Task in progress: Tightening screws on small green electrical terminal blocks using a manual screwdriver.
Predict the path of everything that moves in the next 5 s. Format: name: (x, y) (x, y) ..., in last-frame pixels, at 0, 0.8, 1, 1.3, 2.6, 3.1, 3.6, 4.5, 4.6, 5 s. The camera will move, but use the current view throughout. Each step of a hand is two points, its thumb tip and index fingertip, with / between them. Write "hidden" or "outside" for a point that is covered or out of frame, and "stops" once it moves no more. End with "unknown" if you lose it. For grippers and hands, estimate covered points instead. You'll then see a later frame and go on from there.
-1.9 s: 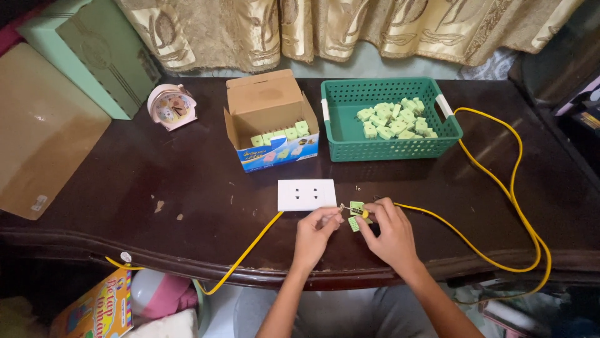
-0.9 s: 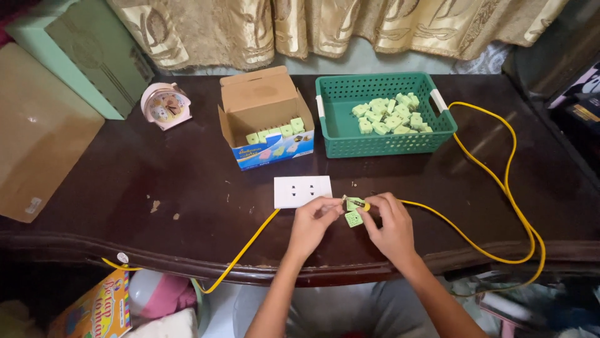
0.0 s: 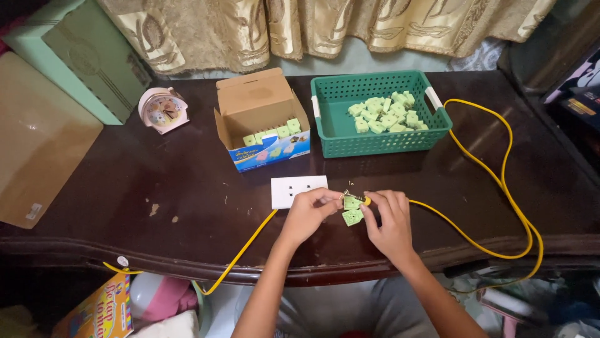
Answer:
small screwdriver with yellow and maroon handle: (367, 201) (365, 203) (365, 203) (366, 202) (358, 212) (367, 201) (402, 173) (403, 176) (403, 176) (390, 167)
small brass plug pin: (344, 194) (343, 197) (342, 198) (342, 197) (313, 199) (315, 199) stops
left hand: (340, 204)/(342, 196) (338, 206)/(342, 197) (339, 206)/(343, 199) (340, 208)/(342, 199) (311, 207)/(314, 201) stops
right hand: (361, 206)/(365, 196) (359, 208)/(366, 198) (359, 208)/(365, 195) (360, 208)/(364, 196) (350, 216)/(355, 209) (358, 208)/(365, 196) (399, 172)/(407, 170) (399, 178)/(404, 173) (399, 178)/(405, 173) (390, 173)/(394, 169)

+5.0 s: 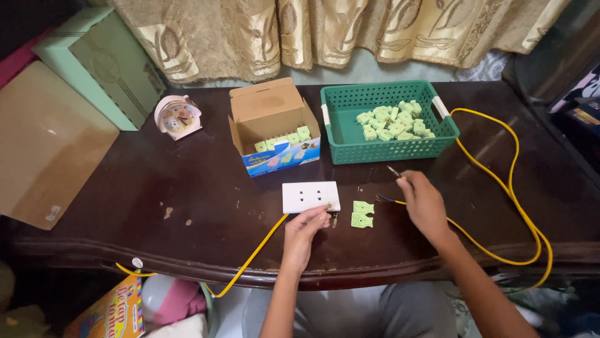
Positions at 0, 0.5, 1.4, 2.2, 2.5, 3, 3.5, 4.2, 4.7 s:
small screwdriver with yellow and maroon handle: (398, 175) (360, 217) stops
right hand: (399, 180)/(402, 176) (355, 225)/(359, 210) (351, 223)/(349, 212) (353, 230)/(355, 207) (353, 226)/(362, 215) (355, 217)/(352, 213) (352, 227)/(359, 219) (353, 222)/(358, 217) (349, 229)/(356, 215)

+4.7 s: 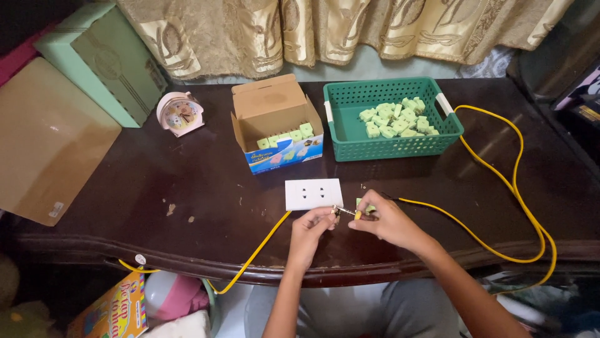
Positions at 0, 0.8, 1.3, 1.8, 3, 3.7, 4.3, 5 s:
small screwdriver with yellow and maroon handle: (359, 215) (357, 213) (359, 215) (381, 206) (370, 218) (363, 223) (363, 219) (368, 216)
small brass plug pin: (335, 209) (335, 210) (338, 211) (358, 218) (350, 225) stops
small brass plug pin: hidden hidden hidden hidden (341, 218) (329, 212) (335, 210) (343, 211)
left hand: (334, 218)/(335, 210) (333, 218)/(335, 210) (336, 218)/(338, 209) (351, 219)/(358, 218) (335, 225)/(332, 225) (328, 221)/(325, 213) (333, 220)/(330, 210) (342, 221)/(341, 211)
right hand: (352, 227)/(360, 213) (355, 214)/(355, 218) (360, 215)/(358, 218) (369, 217)/(382, 207) (366, 225)/(371, 212) (358, 230)/(359, 218) (357, 225)/(354, 215) (365, 216)/(363, 216)

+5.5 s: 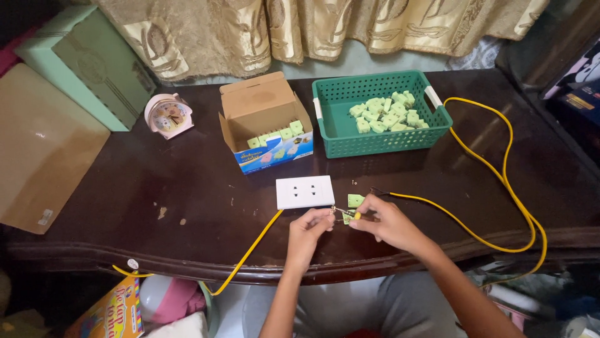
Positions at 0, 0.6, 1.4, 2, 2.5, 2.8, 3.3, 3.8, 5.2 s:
small screwdriver with yellow and maroon handle: (358, 215) (356, 217) (353, 213) (353, 214) (356, 221) (360, 218) (391, 206) (389, 203) (402, 211)
light green plug shell half: (355, 200) (355, 200) (355, 200) (355, 200) (355, 200) (355, 200) (355, 200) (355, 200) (349, 215)
small brass plug pin: (333, 209) (332, 210) (330, 210) (330, 210) (332, 213) (335, 211) (345, 212) (346, 216) hidden
left hand: (333, 220)/(332, 211) (333, 220)/(332, 212) (331, 220)/(330, 212) (331, 221)/(331, 212) (333, 222)/(333, 215) (332, 219)/(334, 213) (342, 211)/(346, 207) (336, 220)/(343, 219) (336, 212)/(332, 205)
right hand: (355, 227)/(361, 218) (352, 227)/(359, 216) (351, 215)/(351, 216) (352, 213)/(352, 215) (355, 208)/(355, 223) (358, 207)/(362, 223) (383, 205)/(391, 205) (376, 202)/(384, 195) (348, 225)/(347, 222)

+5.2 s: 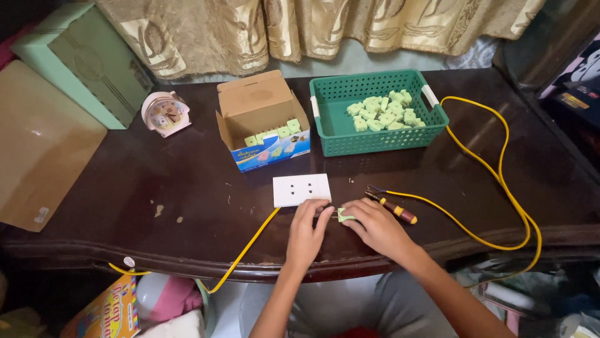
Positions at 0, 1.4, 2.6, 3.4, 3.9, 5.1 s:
light green plug shell half: (345, 213) (363, 209) (346, 203) (327, 187) (320, 193) (321, 194)
light green plug shell half: (344, 219) (362, 212) (346, 206) (327, 189) (320, 195) (321, 197)
left hand: (332, 210)/(328, 203) (353, 192)/(350, 184) (347, 205)/(339, 201) (329, 193)/(326, 186) (319, 198)/(320, 191) (319, 200)/(320, 192)
right hand: (344, 222)/(344, 220) (367, 216)/(363, 204) (350, 205)/(346, 192) (351, 184)/(347, 172) (347, 183)/(349, 176) (347, 184)/(351, 182)

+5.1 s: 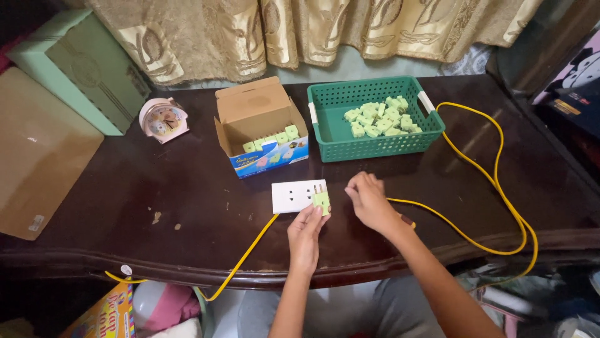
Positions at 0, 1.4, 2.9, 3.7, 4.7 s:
small screwdriver with yellow and maroon handle: (407, 222) (380, 206) (340, 214) (350, 217) (346, 215)
right hand: (348, 192)/(351, 190) (373, 213)/(383, 199) (342, 214)/(343, 219) (340, 227)/(349, 214) (347, 217)/(349, 224)

